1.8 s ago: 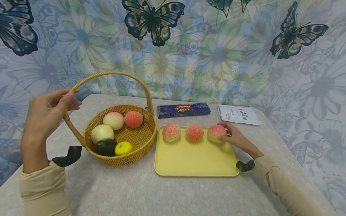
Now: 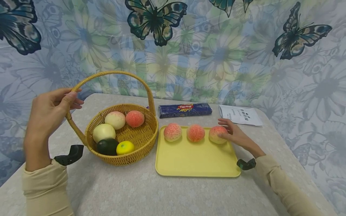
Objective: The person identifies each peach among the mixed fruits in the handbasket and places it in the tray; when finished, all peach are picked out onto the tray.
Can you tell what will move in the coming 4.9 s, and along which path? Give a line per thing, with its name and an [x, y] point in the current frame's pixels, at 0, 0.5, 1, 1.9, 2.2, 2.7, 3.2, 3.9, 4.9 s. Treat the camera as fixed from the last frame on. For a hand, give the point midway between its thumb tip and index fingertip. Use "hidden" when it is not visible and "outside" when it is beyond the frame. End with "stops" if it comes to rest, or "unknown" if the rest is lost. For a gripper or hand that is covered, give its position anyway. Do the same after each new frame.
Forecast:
right hand: [213, 126] [197, 118] [169, 117] [141, 115] [133, 117] [124, 117] [120, 114] [127, 119] [132, 122]

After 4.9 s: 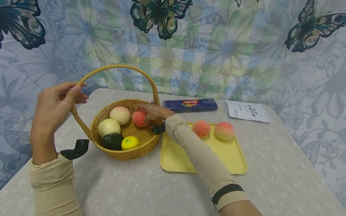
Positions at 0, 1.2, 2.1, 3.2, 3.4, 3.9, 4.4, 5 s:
red peach: [141, 118] [138, 121] [141, 120] [148, 121] [151, 123] [161, 128] [169, 133] [177, 144]
right hand: [136, 117] [134, 116] [135, 118] [145, 118] [149, 120] [158, 124] [165, 130] [173, 142]

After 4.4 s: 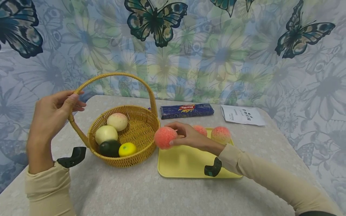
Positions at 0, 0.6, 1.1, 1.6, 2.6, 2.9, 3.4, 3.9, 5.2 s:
red peach: [166, 138] [174, 148] [176, 155] [176, 157] stops
right hand: [162, 135] [170, 146] [172, 153] [171, 155] [168, 146] [162, 138] [142, 131] [129, 125] [115, 114]

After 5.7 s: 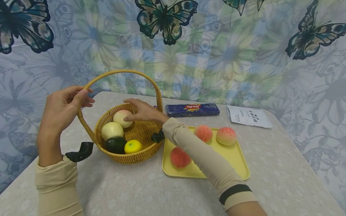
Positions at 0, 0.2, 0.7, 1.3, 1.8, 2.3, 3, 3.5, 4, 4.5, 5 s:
pale peach with pink blush: [123, 119] [123, 118] [122, 119] [128, 122] [131, 125] [131, 128] [133, 126] [134, 125] [135, 122] [139, 123] [143, 122]
right hand: [120, 110] [119, 113] [119, 120] [124, 120] [126, 119] [127, 126] [128, 123] [128, 124] [129, 120] [133, 120] [138, 119]

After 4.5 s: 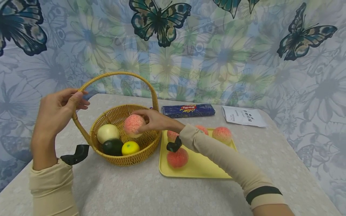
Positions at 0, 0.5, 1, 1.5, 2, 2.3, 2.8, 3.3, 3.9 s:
pale peach with pink blush: [135, 126] [139, 125] [143, 122] [151, 127] [160, 131] [168, 133] [178, 136] [189, 140] [199, 148]
right hand: [129, 122] [134, 122] [138, 119] [148, 125] [156, 128] [163, 131] [174, 133] [185, 138] [194, 145]

